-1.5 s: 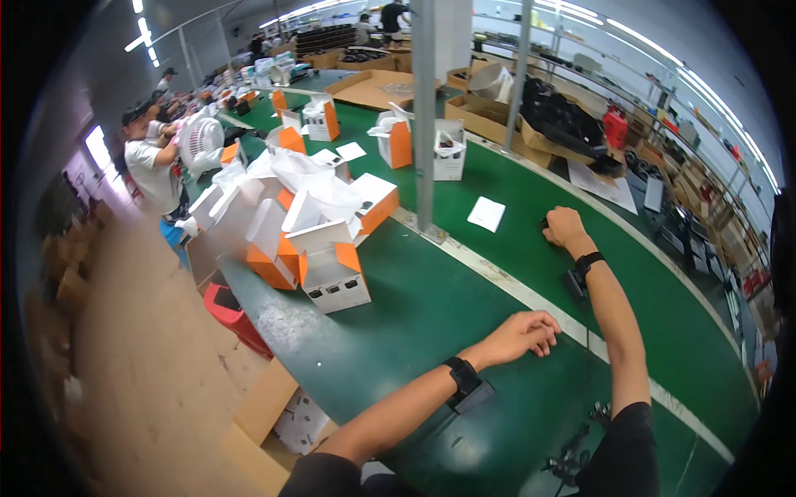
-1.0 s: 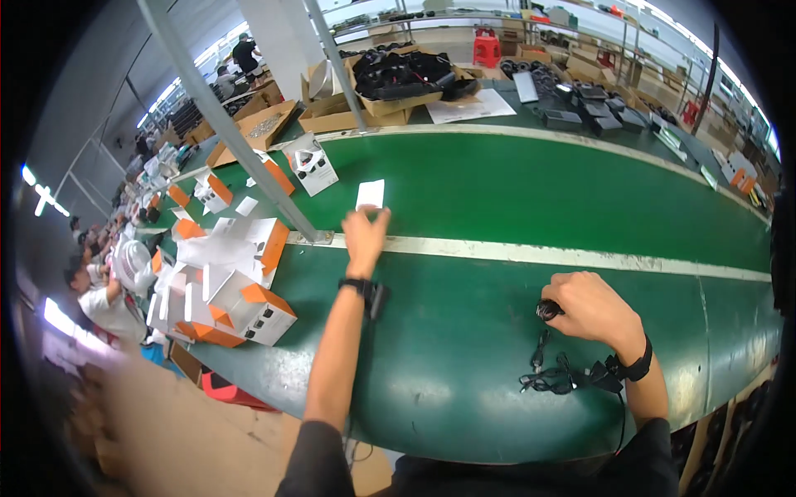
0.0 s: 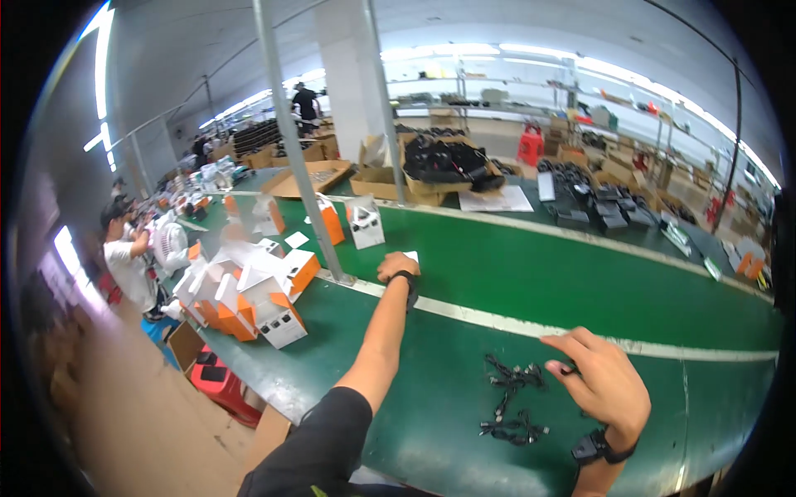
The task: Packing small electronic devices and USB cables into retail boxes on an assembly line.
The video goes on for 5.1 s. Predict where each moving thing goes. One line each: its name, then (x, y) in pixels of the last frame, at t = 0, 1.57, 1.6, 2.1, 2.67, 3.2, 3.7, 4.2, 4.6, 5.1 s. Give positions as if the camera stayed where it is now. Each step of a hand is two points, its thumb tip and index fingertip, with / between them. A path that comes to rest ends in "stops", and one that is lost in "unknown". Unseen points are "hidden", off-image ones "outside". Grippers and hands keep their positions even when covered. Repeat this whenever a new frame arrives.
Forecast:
white paper leaflet: (410, 258) (305, 453) (297, 457) hidden hidden hidden hidden hidden hidden hidden
bundled black USB cable: (568, 368) (544, 370) (539, 368) (549, 311) (652, 307) (525, 355) (389, 407) (390, 387) (410, 382) hidden
white and orange retail box: (364, 225) (364, 225) (364, 225) (364, 225) (396, 232) (420, 332) (407, 392) (401, 390) (400, 396) (394, 402)
left hand: (421, 272)/(395, 261) (289, 458)/(284, 460) (285, 458)/(278, 460) (301, 374)/(303, 358) (406, 232)/(385, 216) (424, 339)/(412, 298) (396, 392)/(366, 350) (386, 388)/(378, 351) (396, 383)/(396, 358) (388, 419)/(398, 395)
right hand: (554, 369)/(552, 343) (541, 368)/(533, 356) (538, 367)/(529, 356) (554, 315)/(556, 301) (651, 314)/(661, 294) (537, 359)/(545, 349) (415, 414)/(407, 406) (416, 398)/(411, 386) (422, 411)/(421, 390) (416, 414)/(412, 401)

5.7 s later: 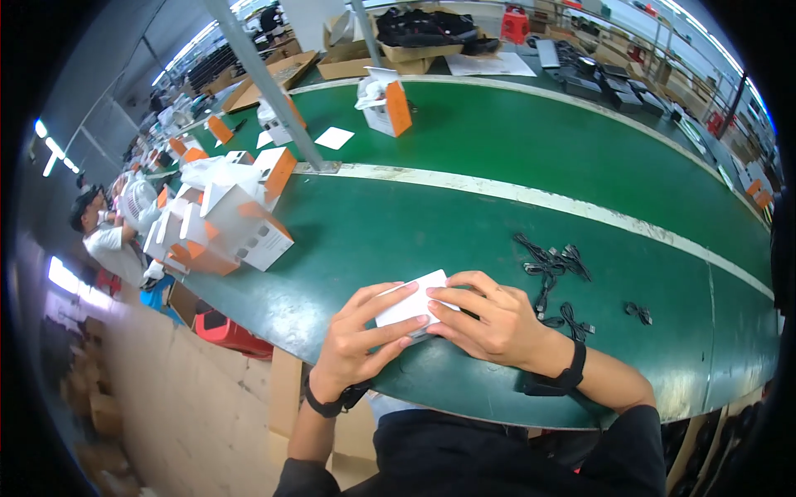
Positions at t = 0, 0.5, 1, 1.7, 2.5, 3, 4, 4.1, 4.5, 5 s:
white and orange retail box: (412, 306) (425, 307) (614, 164) (674, 176) stops
white and orange retail box: (387, 107) (387, 107) (387, 107) (387, 107) (387, 107) (453, 107) (428, 282) (425, 287) (431, 296) (437, 300)
bundled black USB cable: (412, 108) hidden hidden hidden (548, 184) (644, 160) (433, 337) (414, 332) (415, 300) (442, 293)
left hand: (410, 337)/(420, 315) (419, 345)/(431, 303) (420, 358)/(435, 327) (463, 128)/(454, 108) (532, 188)/(530, 145) (468, 110)/(409, 82) (434, 293)/(365, 226) (435, 289)/(366, 228) (443, 301)/(380, 241) (426, 289)/(419, 256)
right hand: (440, 327)/(442, 303) (452, 325)/(445, 289) (616, 177)/(628, 156) (732, 167)/(732, 156) (579, 199)/(567, 173) (646, 179)/(637, 169) (464, 347)/(443, 326) (453, 342)/(435, 324) (453, 312)/(443, 290) (463, 319)/(461, 295)

